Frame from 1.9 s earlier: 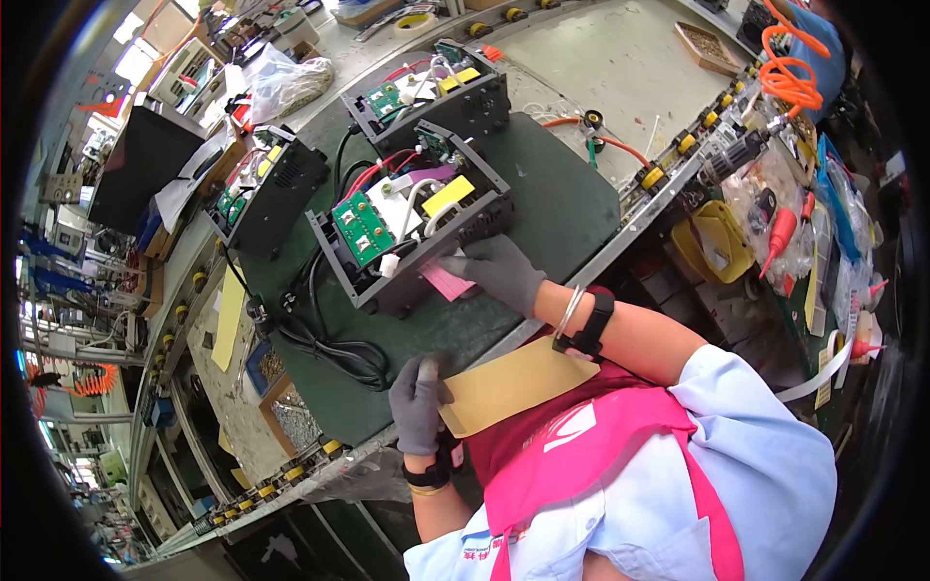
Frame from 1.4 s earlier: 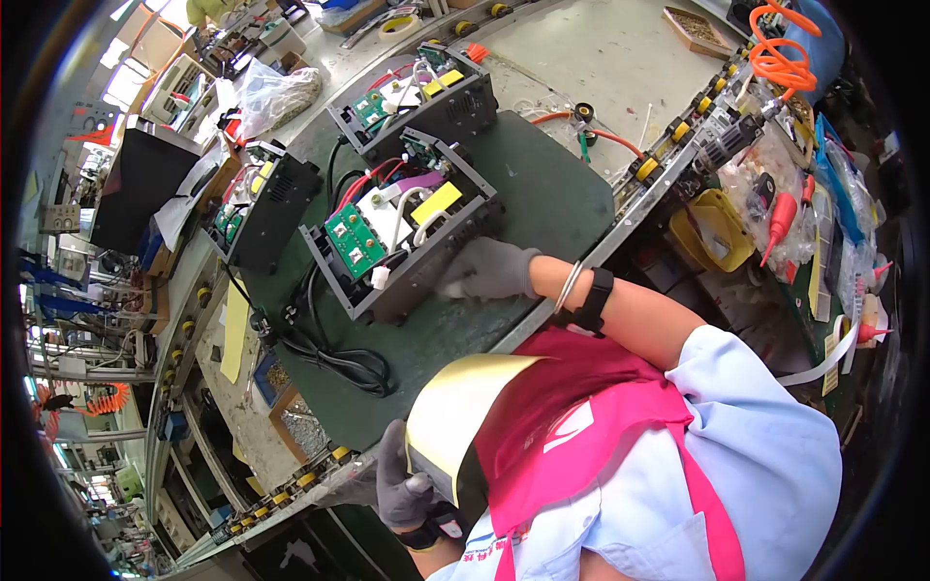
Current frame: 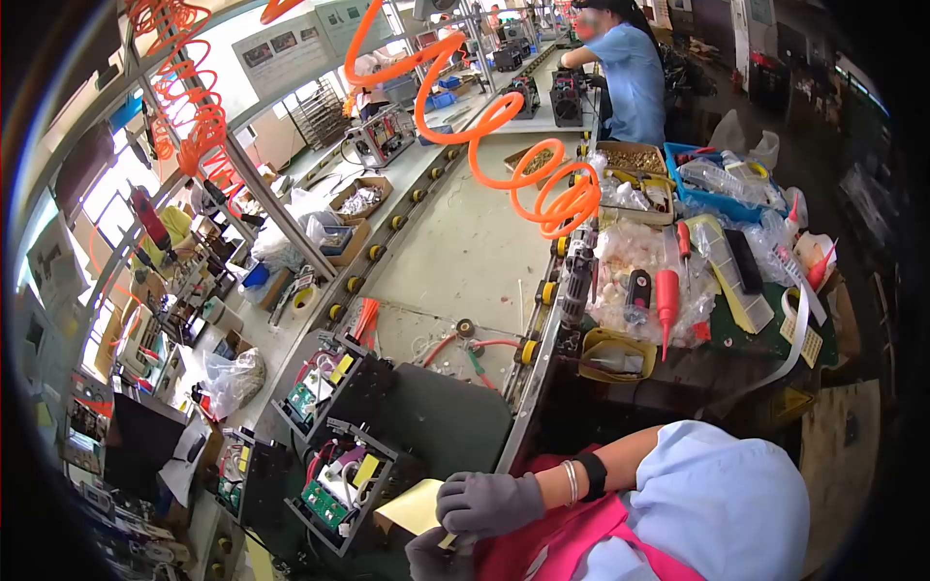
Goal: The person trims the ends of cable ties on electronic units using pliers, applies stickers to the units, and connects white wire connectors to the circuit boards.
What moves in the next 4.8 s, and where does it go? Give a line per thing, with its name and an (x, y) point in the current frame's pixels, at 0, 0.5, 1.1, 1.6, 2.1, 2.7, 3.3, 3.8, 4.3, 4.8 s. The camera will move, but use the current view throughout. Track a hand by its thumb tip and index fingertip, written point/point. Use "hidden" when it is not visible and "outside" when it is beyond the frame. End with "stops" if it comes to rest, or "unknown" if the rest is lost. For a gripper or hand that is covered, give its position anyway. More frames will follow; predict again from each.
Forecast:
black open electronic unit: (349, 489) (349, 489) (349, 489) (349, 489) (349, 489) (353, 485) (373, 560) stops
yellow backing sheet: (417, 510) (372, 505) outside outside outside hidden hidden hidden hidden hidden
translucent label sticker: hidden hidden outside (407, 570) (380, 565) (385, 402) (353, 414) stops
left hand: (472, 538)/(440, 531) (452, 535)/(422, 526) outside outside (421, 560)/(416, 551) (364, 525)/(341, 524) outside outside outside outside
right hand: (460, 542)/(455, 525) (451, 528)/(424, 524) (433, 580)/(428, 580) (417, 540)/(422, 543) (401, 541)/(390, 536) (392, 396)/(387, 393) (359, 409)/(369, 412) (359, 407)/(370, 408) (357, 407)/(378, 410) (370, 424)/(365, 425)

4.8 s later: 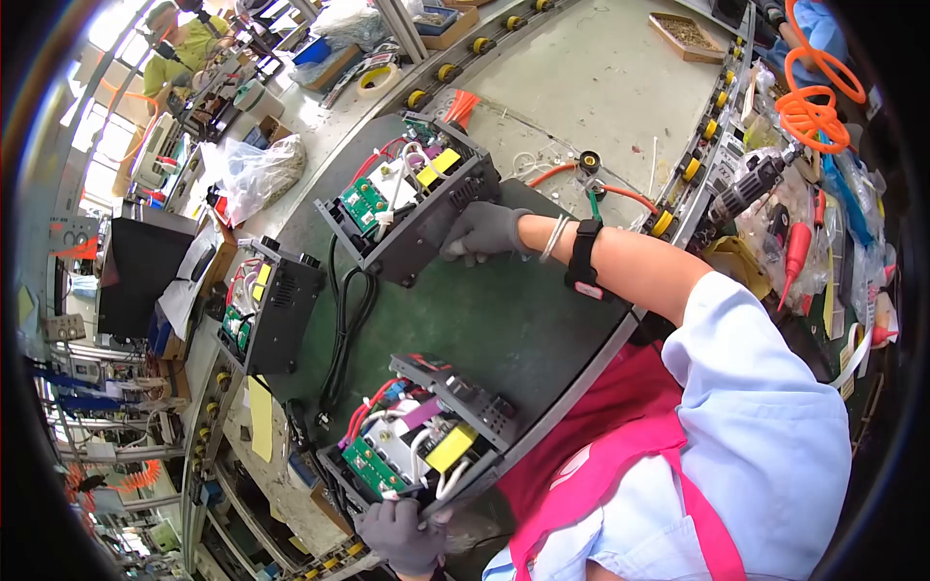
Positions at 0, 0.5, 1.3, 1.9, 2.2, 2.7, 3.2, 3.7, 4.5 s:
black open electronic unit: (414, 440) (366, 385) stops
sheet of label stickers: hidden hidden hidden (841, 248) (838, 236) (843, 242) (838, 225) (836, 232) (515, 450)
left hand: (447, 502)/(416, 504) (456, 462)/(457, 430) (524, 464)/(553, 419) (588, 427)/(601, 403) (590, 424)/(602, 402) (583, 423)/(593, 401) (587, 422)/(600, 401) (587, 405)/(600, 386) (526, 432)/(517, 405)
right hand: (452, 253)/(442, 251) (526, 424)/(473, 442) (594, 446)/(560, 449) (838, 292)/(839, 286) (829, 267)/(833, 262) (842, 259)/(848, 244) (825, 249)/(834, 235) (836, 247)/(835, 240) (558, 458)/(537, 453)

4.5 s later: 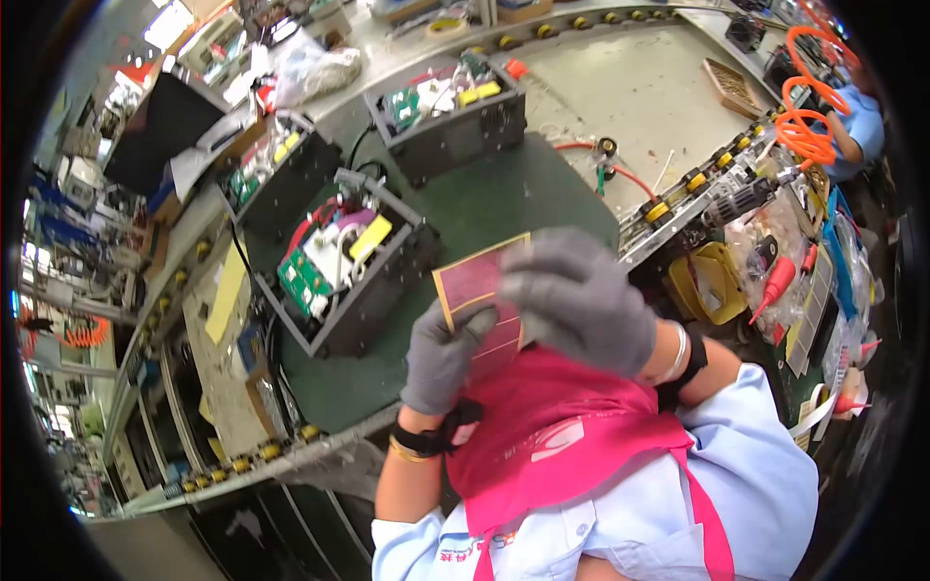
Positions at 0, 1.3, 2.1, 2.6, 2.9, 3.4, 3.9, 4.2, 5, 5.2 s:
black open electronic unit: (343, 267) (343, 267) (343, 267) (343, 267) (343, 267) (343, 267) (343, 267) (343, 267) (375, 370) (374, 369)
sheet of label stickers: (484, 293) (445, 373) (444, 376) (446, 374) (450, 378) (421, 411) (419, 418) (404, 401) (345, 454) (339, 447)
translucent label sticker: (477, 276) (439, 349) (448, 354) (450, 354) (453, 356) (406, 251) (449, 291) (405, 63) (291, 197) (293, 195)
left hand: (491, 317)/(490, 290) (461, 362)/(428, 335) (457, 373)/(428, 338) (456, 368)/(428, 337) (462, 372)/(432, 338) (399, 347)/(410, 325) (427, 361)/(427, 313) (366, 329)/(340, 304) (348, 433)/(336, 427) (344, 432)/(339, 428)
right hand: (523, 321)/(505, 301) (455, 342)/(421, 317) (436, 344)/(419, 322) (447, 343)/(425, 321) (443, 336)/(430, 321) (434, 251)/(429, 237) (450, 284)/(451, 279) (417, 58)/(414, 64) (288, 192)/(301, 190) (291, 191)/(303, 189)

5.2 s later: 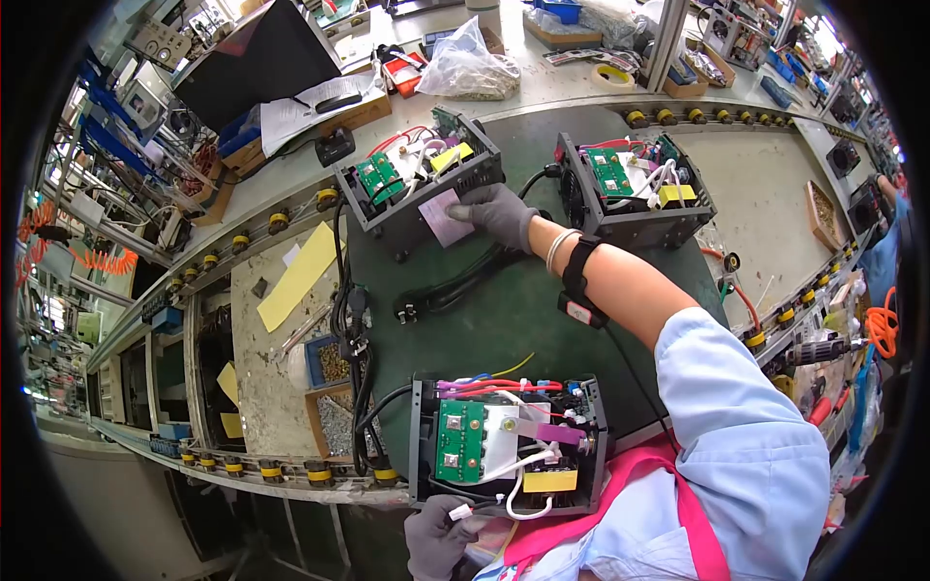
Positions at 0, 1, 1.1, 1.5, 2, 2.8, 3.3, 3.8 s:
black open electronic unit: (507, 444) (505, 442) (506, 443) (505, 442) (540, 354) (547, 343) stops
sheet of label stickers: (491, 537) (493, 538) (492, 540) (495, 541) (558, 479) (782, 418) (836, 431) (845, 418)
left hand: (484, 516)/(465, 504) (483, 517)/(465, 503) (484, 517)/(466, 503) (484, 515)/(459, 493) (553, 429)/(518, 419) (763, 492)/(778, 442) (742, 463)/(753, 427) (726, 463)/(736, 443)
right hand: (447, 214)/(453, 211) (452, 222)/(471, 216) (454, 225)/(467, 216) (459, 218)/(452, 210) (502, 226)/(487, 188) (795, 446)/(798, 433) (837, 443)/(850, 437) (831, 410)/(829, 418)

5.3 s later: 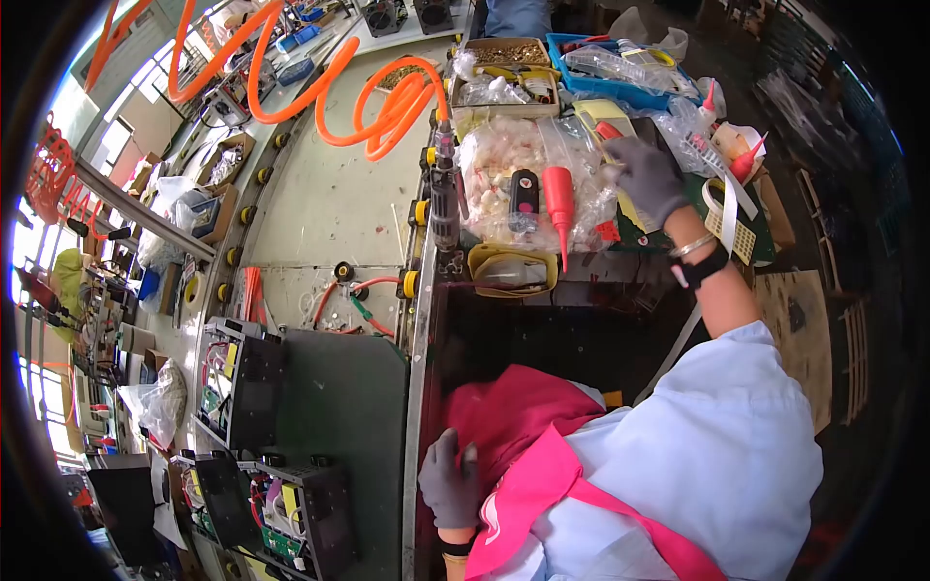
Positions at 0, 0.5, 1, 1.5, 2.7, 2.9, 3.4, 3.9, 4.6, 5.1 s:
white wire connector: hidden hidden hidden hidden hidden hidden hidden outside outside (296, 572)
left hand: (471, 446)/(453, 432) (460, 457)/(439, 445) (457, 454)/(436, 443) (462, 452)/(442, 440) (353, 470)/(386, 441) (341, 531)/(358, 496) (325, 567)/(332, 542) outside outside/(285, 578) (302, 575)/(292, 571)
right hand: (610, 168)/(606, 150) (503, 190)/(477, 177) (502, 185)/(487, 172) (504, 175)/(489, 165) (403, 488)/(392, 481) (393, 535)/(375, 534) (352, 563)/(328, 562) outside (308, 562)/(297, 563) (308, 562)/(294, 557)

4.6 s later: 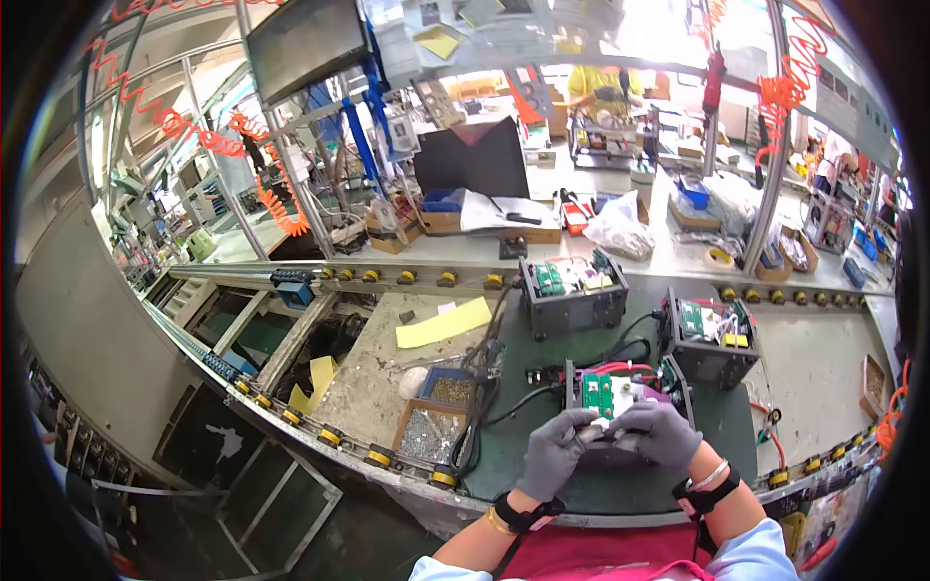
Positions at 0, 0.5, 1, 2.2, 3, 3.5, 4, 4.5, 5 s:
black open electronic unit: (712, 337) (712, 337) (712, 337) (712, 337) (711, 334) (740, 388) (762, 407) stops
left hand: (597, 425)/(596, 414) (600, 433)/(598, 420) (598, 433)/(591, 421) (607, 433)/(595, 425) (615, 379)/(620, 384) (724, 427)/(721, 417) (735, 428)/(736, 417) stops
right hand: (619, 443)/(614, 429) (617, 442)/(617, 424) (610, 447)/(612, 427) (604, 445)/(608, 407) (721, 345)/(724, 321) (733, 413)/(738, 400) (740, 441)/(743, 427) stops

